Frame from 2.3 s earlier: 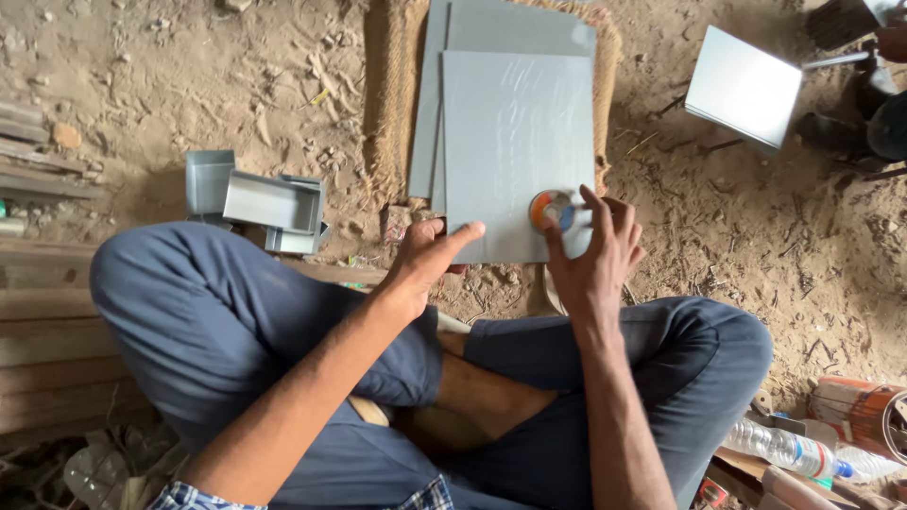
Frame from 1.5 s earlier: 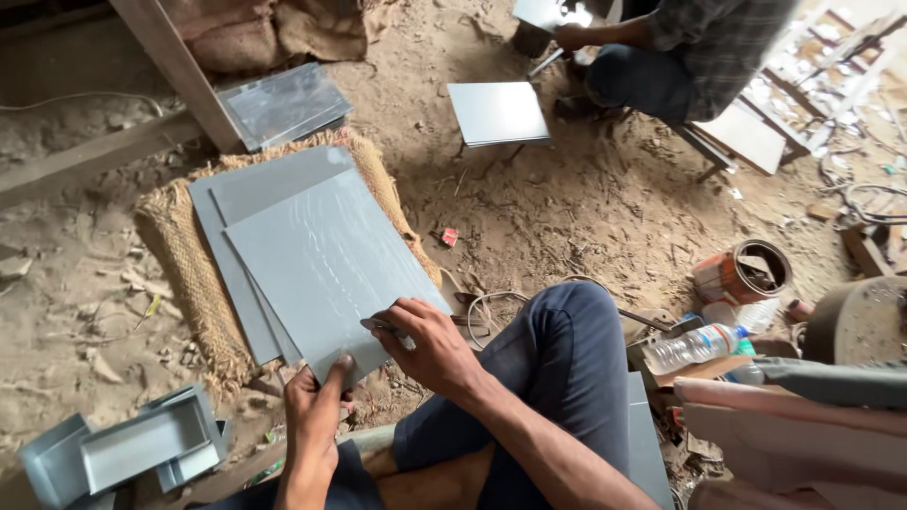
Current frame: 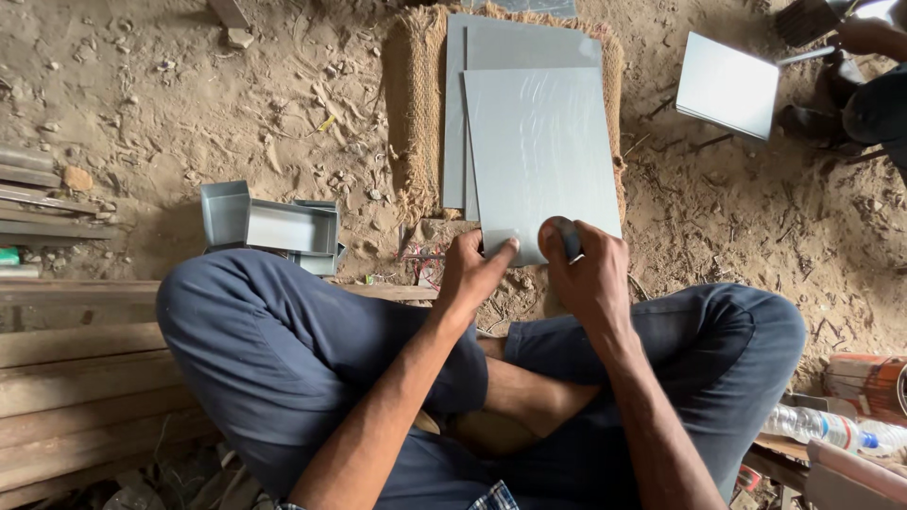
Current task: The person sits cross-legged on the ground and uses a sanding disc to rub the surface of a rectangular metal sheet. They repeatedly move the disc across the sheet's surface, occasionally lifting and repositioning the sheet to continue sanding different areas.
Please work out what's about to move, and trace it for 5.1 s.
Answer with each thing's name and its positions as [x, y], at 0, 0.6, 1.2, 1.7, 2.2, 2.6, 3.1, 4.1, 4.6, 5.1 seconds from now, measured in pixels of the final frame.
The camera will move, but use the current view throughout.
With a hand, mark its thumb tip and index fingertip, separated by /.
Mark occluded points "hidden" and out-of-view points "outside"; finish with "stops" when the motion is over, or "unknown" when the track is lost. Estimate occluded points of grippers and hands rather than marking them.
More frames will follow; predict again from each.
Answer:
rectangular grey metal sheet: [541, 163] [535, 158] [541, 155] [554, 160] [546, 160] [563, 158] [532, 160] [546, 157] [547, 147] [546, 149]
orange and black sanding disc: [560, 239] [528, 222] [532, 243] [567, 272] [550, 230] [556, 244] [540, 248] [535, 244] [527, 238] [531, 223]
left hand: [514, 243]/[510, 248] [507, 242]/[502, 242] [507, 242]/[502, 244] [524, 237]/[496, 229] [518, 236]/[519, 240] [522, 241]/[509, 233] [507, 243]/[498, 248] [515, 241]/[504, 245] stops
right hand: [552, 227]/[558, 248] [517, 210]/[523, 226] [517, 234]/[526, 245] [561, 263]/[569, 274] [543, 218]/[554, 243] [541, 229]/[542, 226] [536, 239]/[540, 258] [526, 237]/[532, 250] [519, 230]/[529, 244] [524, 212]/[531, 238]

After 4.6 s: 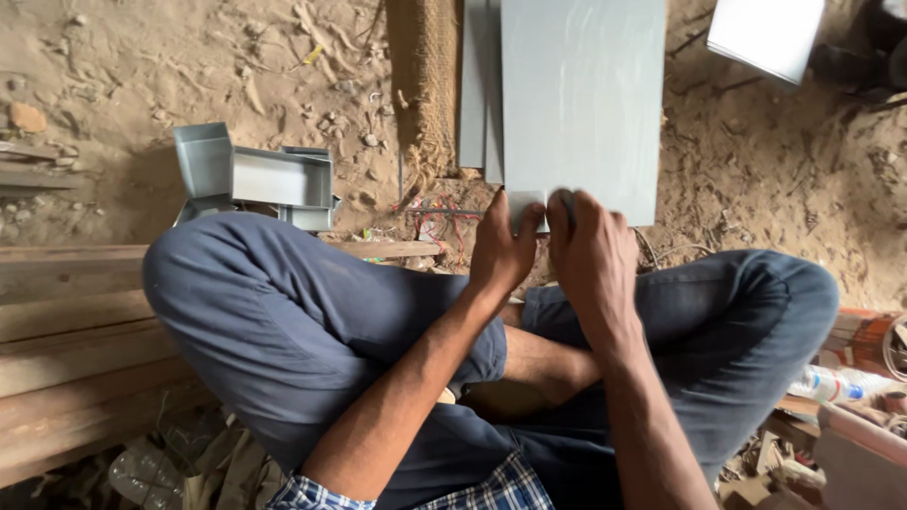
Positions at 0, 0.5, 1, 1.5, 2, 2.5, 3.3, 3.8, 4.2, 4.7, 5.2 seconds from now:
rectangular grey metal sheet: [582, 106] [581, 108] [580, 111] [576, 118] [577, 125] [578, 123] [574, 121] stops
orange and black sanding disc: [561, 210] [566, 193] [566, 194] [564, 200] [561, 222] [562, 235] [629, 244] [639, 245] [641, 244] [625, 237] [627, 236]
small square metal piece: [527, 210] [527, 208] [528, 210] [524, 211] [525, 216] [527, 215] [516, 208] [496, 210] stops
left hand: [537, 205]/[523, 203] [538, 203]/[521, 208] [536, 207]/[524, 208] [533, 212]/[519, 216] [538, 209]/[523, 203] [538, 207]/[516, 200] [521, 209]/[514, 213] [506, 205]/[471, 183] [506, 205]/[475, 192] [494, 196]/[469, 192] [454, 193]/[477, 194]
right hand: [555, 201]/[562, 217] [560, 181]/[563, 210] [560, 182]/[564, 206] [557, 187]/[560, 216] [557, 206]/[560, 231] [556, 220]/[561, 236] [628, 230]/[621, 248] [646, 231]/[622, 240] [648, 233]/[623, 239] [629, 227]/[608, 234] [631, 226]/[610, 232]

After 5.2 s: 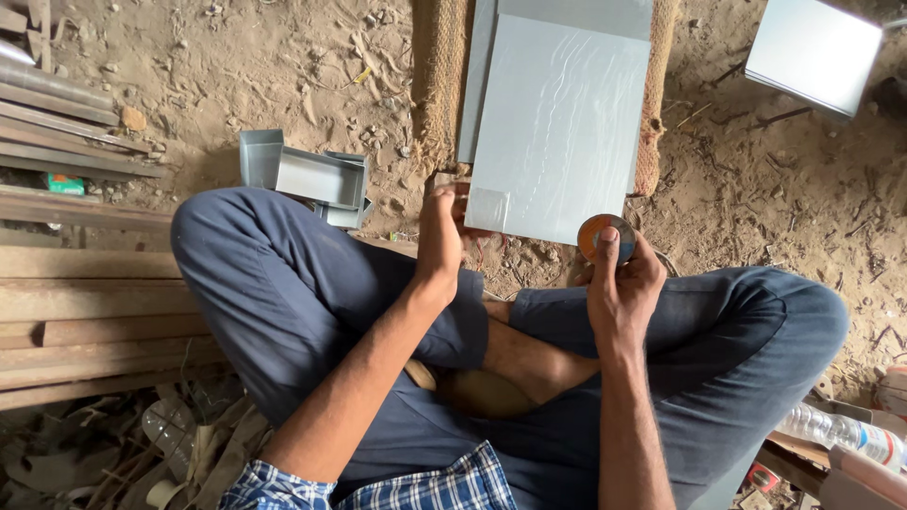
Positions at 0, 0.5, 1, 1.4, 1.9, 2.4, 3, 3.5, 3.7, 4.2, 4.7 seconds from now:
rectangular grey metal sheet: [558, 132] [559, 134] [553, 132] [549, 134] [545, 135] [551, 143] [552, 150] [539, 150] [546, 151] [549, 148] [547, 144]
orange and black sanding disc: [607, 241] [555, 204] [508, 189] [497, 194] [484, 200] [486, 201] [487, 209] [468, 206] [507, 211] [493, 200] [477, 199]
small square metal piece: [486, 210] [490, 213] [488, 219] [490, 219] [483, 219] [482, 220] [477, 223] [472, 226] [487, 225] stops
left hand: [446, 190]/[471, 194] [498, 205]/[506, 208] [497, 212]/[502, 213] [495, 215]/[491, 219] [493, 220]/[497, 219] [493, 218]/[500, 219] [497, 222]/[502, 217] [487, 224]/[492, 221] [497, 220]/[504, 222] stops
right hand: [606, 230]/[594, 238] [551, 205]/[549, 196] [506, 201]/[507, 193] [491, 204]/[488, 191] [485, 206]/[488, 199] [482, 209]/[487, 201] [492, 219]/[480, 208] [473, 211]/[478, 208] [502, 216]/[507, 213] [490, 210]/[493, 205] [479, 210]/[476, 203]

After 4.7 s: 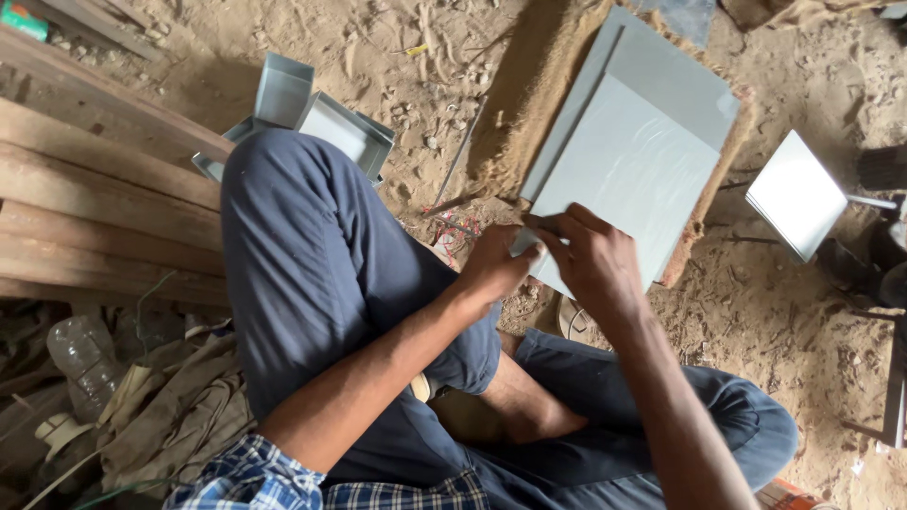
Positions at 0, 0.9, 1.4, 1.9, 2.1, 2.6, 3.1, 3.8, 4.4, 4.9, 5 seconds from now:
rectangular grey metal sheet: [618, 193] [613, 198] [611, 196] [618, 203] [625, 209] [633, 205] [661, 191] [634, 191] [642, 176] [649, 178] [650, 177]
orange and black sanding disc: [543, 224] [529, 221] [534, 221] [537, 220] [656, 224] [674, 277] [667, 293] [655, 279] [669, 268] stops
small square metal piece: [527, 245] [516, 247] [517, 243] [522, 243] [530, 242] [476, 224] [505, 195] [502, 186] [529, 183] stops
left hand: [541, 248]/[547, 250] [539, 251]/[544, 253] [540, 243]/[544, 248] [540, 247]/[548, 248] [540, 244]/[542, 245] [477, 217]/[482, 210] [504, 187]/[529, 181] [503, 181]/[502, 186] [528, 196]/[509, 179] [522, 196]/[511, 173] [522, 190]/[512, 171]
right hand: [541, 235]/[539, 227] [531, 233]/[529, 223] [539, 232]/[536, 222] [537, 229]/[534, 221] [642, 228]/[643, 211] [673, 284]/[684, 267] [667, 297]/[682, 279] [650, 287]/[690, 253] [661, 278]/[693, 243] [662, 279]/[680, 264] [666, 277]/[679, 268]

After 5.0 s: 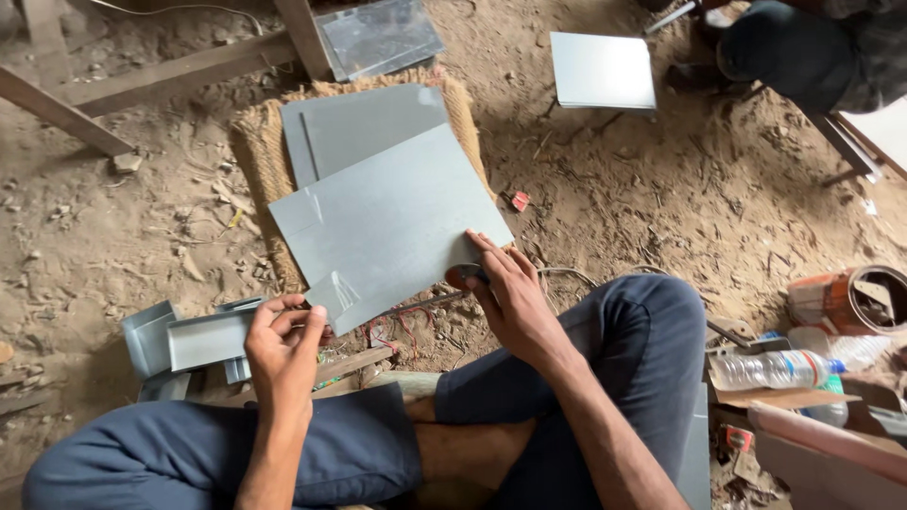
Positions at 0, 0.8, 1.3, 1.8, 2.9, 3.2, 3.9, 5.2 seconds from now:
orange and black sanding disc: [468, 276] [462, 301] stops
right hand: [470, 283]/[478, 264] [463, 306]/[467, 292] stops

